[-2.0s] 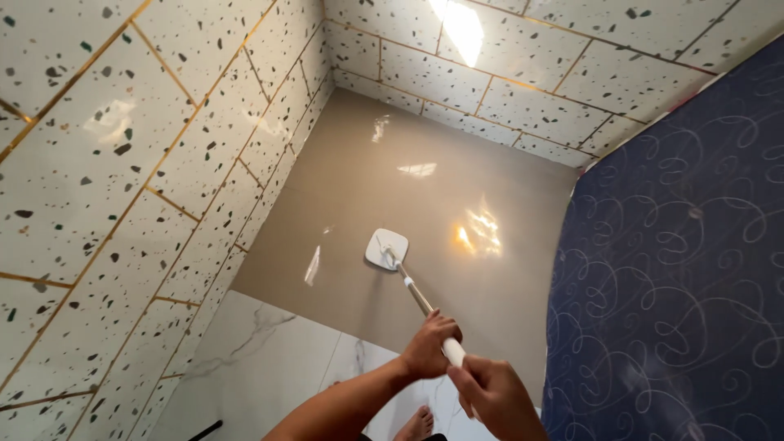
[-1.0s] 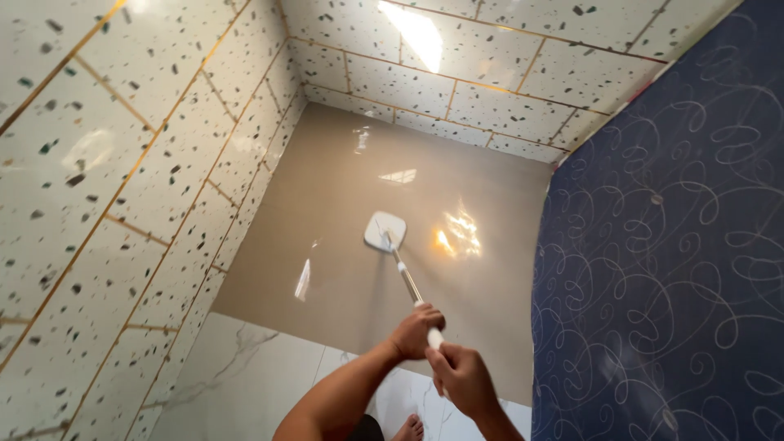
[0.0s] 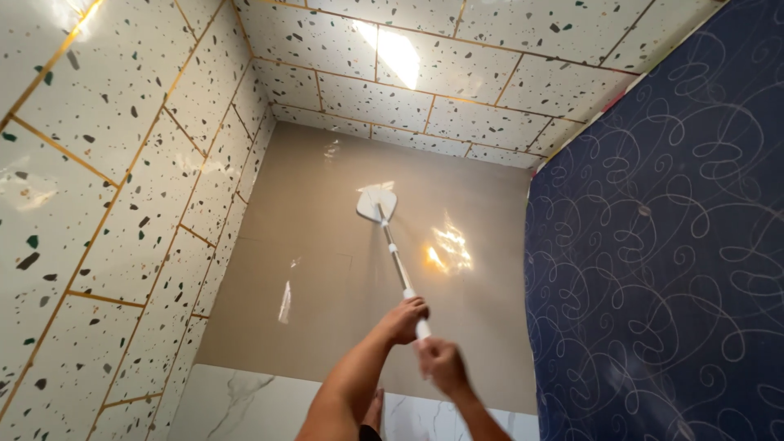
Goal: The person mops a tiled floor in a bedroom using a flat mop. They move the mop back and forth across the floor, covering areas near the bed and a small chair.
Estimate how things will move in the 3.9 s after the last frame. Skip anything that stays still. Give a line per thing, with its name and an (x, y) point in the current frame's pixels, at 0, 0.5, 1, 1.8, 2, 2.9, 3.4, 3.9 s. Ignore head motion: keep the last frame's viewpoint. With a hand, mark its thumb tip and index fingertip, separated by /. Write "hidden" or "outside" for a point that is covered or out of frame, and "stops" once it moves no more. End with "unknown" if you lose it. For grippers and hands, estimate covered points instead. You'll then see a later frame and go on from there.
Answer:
white flat mop with metal pole: (399, 268) (419, 290) (409, 269) (399, 278) (385, 291) (480, 260) (496, 278) (361, 269)
left hand: (423, 331)/(425, 318) (470, 340)/(462, 331) (447, 329)/(443, 316) (449, 327)/(438, 317) (437, 328)/(430, 325) (496, 316)/(501, 297) (514, 342)/(519, 330) (411, 314)/(407, 304)
right hand: (419, 341)/(416, 355) (477, 333)/(483, 360) (440, 342)/(449, 361) (441, 340)/(452, 362) (441, 340)/(450, 364) (507, 318)/(505, 338) (547, 346)/(542, 360) (444, 302)/(442, 315)

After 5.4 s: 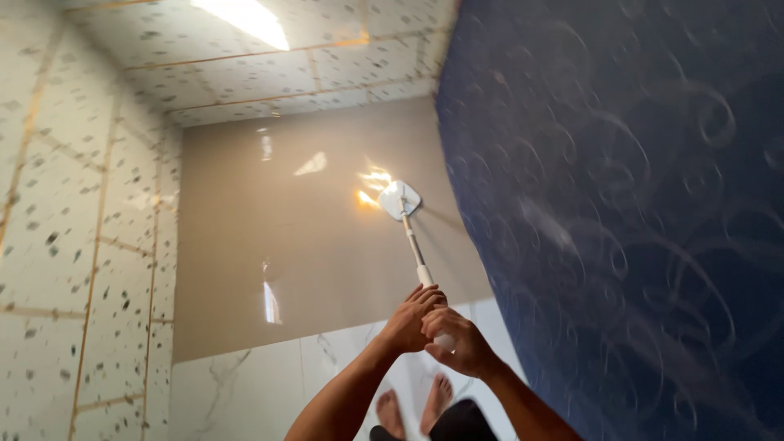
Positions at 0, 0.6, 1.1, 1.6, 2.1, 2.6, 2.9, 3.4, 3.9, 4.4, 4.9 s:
white flat mop with metal pole: (415, 250) (438, 259) (527, 312) (517, 272) (528, 273) (482, 311) (423, 290) (389, 336) (290, 343) (285, 342) (292, 409)
left hand: (436, 329)/(445, 309) (460, 312)/(450, 299) (553, 374)/(540, 366) (534, 331)/(535, 316) (538, 335)/(542, 325) (520, 357)/(512, 349) (456, 337)/(451, 325) (442, 370)/(431, 362) (351, 378)/(334, 377) (343, 376)/(333, 369) (356, 418)/(350, 416)
right hand: (427, 338)/(434, 335) (445, 330)/(446, 342) (584, 409)/(582, 427) (573, 348)/(560, 350) (592, 350)/(576, 359) (565, 377)/(562, 396) (483, 354)/(482, 369) (455, 393)/(457, 413) (324, 425)/outside (321, 425)/outside outside

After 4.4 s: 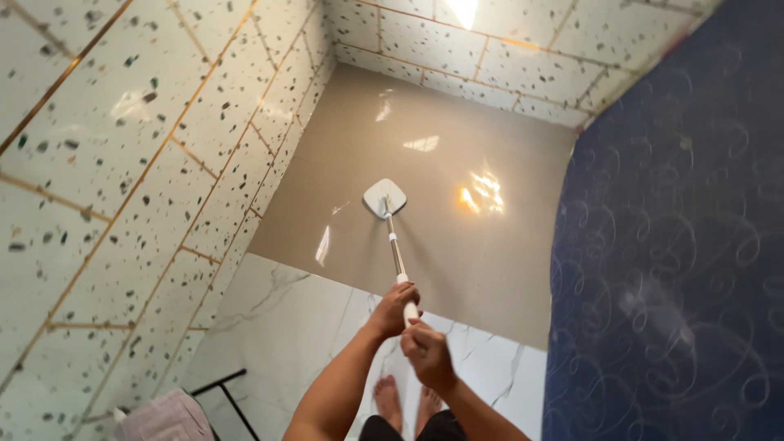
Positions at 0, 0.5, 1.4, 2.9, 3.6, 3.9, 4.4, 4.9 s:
white flat mop with metal pole: (397, 256) (394, 308) (338, 302) (202, 314) (249, 207) (230, 233) (211, 304) (263, 257)
left hand: (420, 311)/(415, 301) (429, 347)/(425, 343) (401, 337)/(391, 328) (283, 299)/(277, 305) (315, 233)/(303, 224) (298, 234)/(293, 234) (284, 270)/(280, 274) (306, 302)/(302, 273)
right hand: (411, 333)/(408, 349) (440, 373)/(441, 389) (400, 346)/(392, 364) (253, 335)/(262, 347) (284, 258)/(290, 264) (302, 215)/(304, 233) (292, 230)/(297, 249) (258, 339)/(268, 342)

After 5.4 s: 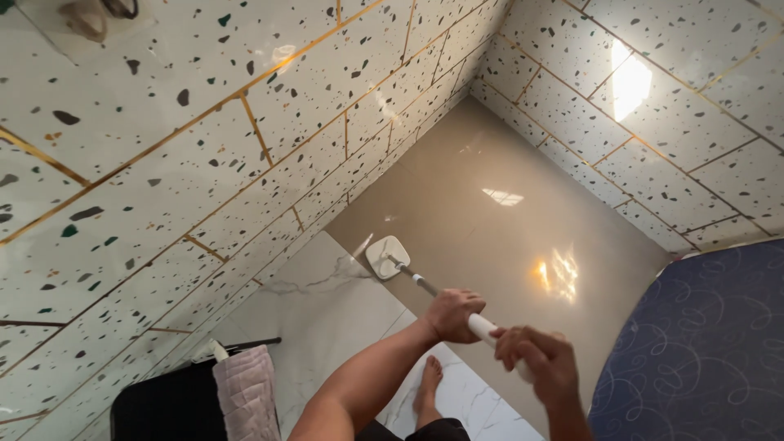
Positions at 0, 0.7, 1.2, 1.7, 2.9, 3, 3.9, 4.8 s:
white flat mop with metal pole: (430, 288) (411, 248) (426, 261) (456, 235) (474, 179) (478, 188) (467, 206) (461, 198)
left hand: (488, 329)/(470, 317) (423, 312)/(428, 281) (448, 306)/(447, 293) (490, 272)/(476, 264) (495, 223)/(491, 216) (507, 227)/(500, 222) (505, 242)/(496, 241) (495, 233)/(484, 228)
right hand: (522, 344)/(513, 363) (439, 308)/(428, 323) (466, 316)/(450, 331) (507, 267)/(497, 285) (510, 218)/(509, 236) (521, 222)/(521, 241) (534, 229)/(534, 252) (515, 222)/(514, 243)

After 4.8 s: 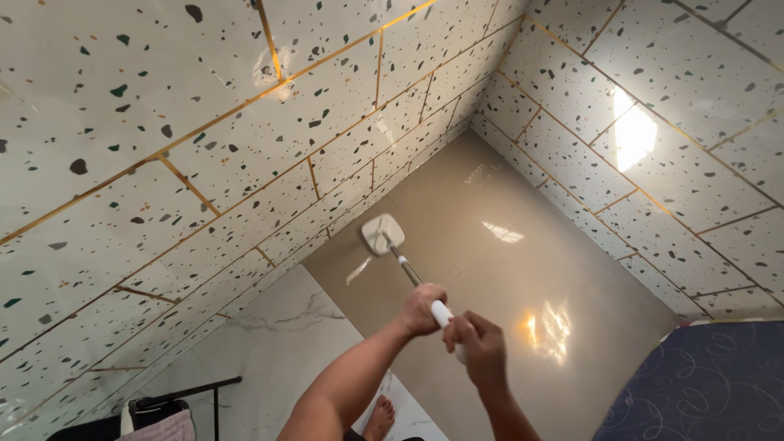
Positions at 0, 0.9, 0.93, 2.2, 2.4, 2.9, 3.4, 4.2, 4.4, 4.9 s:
white flat mop with metal pole: (412, 274) (416, 275) (420, 281) (371, 311) (343, 316) (286, 379) (325, 425) outside outside (412, 439)
left hand: (451, 313)/(440, 306) (449, 325)/(442, 317) (456, 330)/(448, 322) (407, 361)/(403, 354) (374, 370)/(369, 361) (335, 429)/(323, 426) outside outside outside outside
right hand: (462, 316)/(459, 341) (455, 339)/(450, 359) (464, 343)/(459, 364) (424, 385)/(412, 406) (372, 397)/(359, 406) outside outside outside outside outside

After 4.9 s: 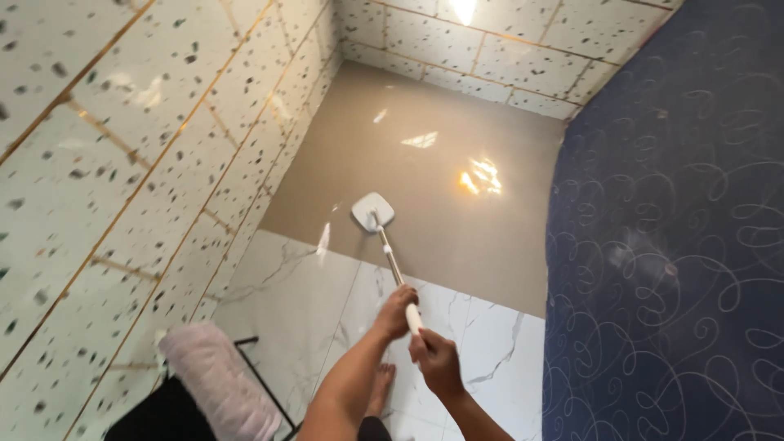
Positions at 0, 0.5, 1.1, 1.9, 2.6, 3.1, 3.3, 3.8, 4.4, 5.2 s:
white flat mop with metal pole: (394, 267) (438, 238) (443, 164) (561, 165) (414, 182) (452, 233) (508, 266) (609, 371) (573, 314) (552, 254)
left hand: (417, 310)/(416, 303) (481, 280)/(469, 275) (447, 193)/(450, 195) (555, 210)/(553, 197) (435, 226)/(433, 214) (479, 280)/(484, 266) (522, 319)/(528, 308) (623, 428)/(605, 413) (556, 375)/(570, 361) (540, 316)/(551, 298)
right hand: (416, 336)/(413, 348) (492, 276)/(488, 295) (457, 204)/(459, 215) (552, 191)/(550, 205) (455, 221)/(450, 235) (520, 282)/(517, 300) (565, 332)/(558, 351) outside (597, 410)/(587, 426) (567, 324)/(559, 330)

